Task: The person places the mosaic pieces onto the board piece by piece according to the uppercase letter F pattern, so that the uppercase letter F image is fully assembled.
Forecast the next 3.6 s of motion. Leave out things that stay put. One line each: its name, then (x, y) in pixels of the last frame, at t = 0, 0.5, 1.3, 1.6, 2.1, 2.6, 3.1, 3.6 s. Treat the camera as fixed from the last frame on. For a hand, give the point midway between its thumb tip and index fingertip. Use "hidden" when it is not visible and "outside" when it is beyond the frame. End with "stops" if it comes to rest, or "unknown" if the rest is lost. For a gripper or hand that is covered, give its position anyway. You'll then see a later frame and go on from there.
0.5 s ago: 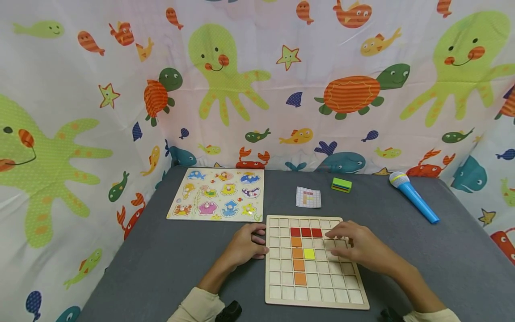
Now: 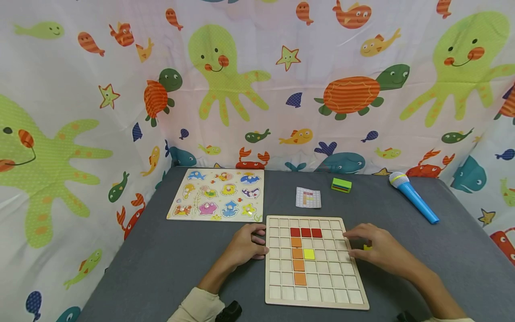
yellow square mosaic tile: (368, 249) (368, 249) (369, 250) (370, 250) (362, 248) (345, 249) (331, 250) hidden
right hand: (344, 243) (358, 245) (368, 249) (368, 250) (359, 249) (342, 248) (329, 250) unknown

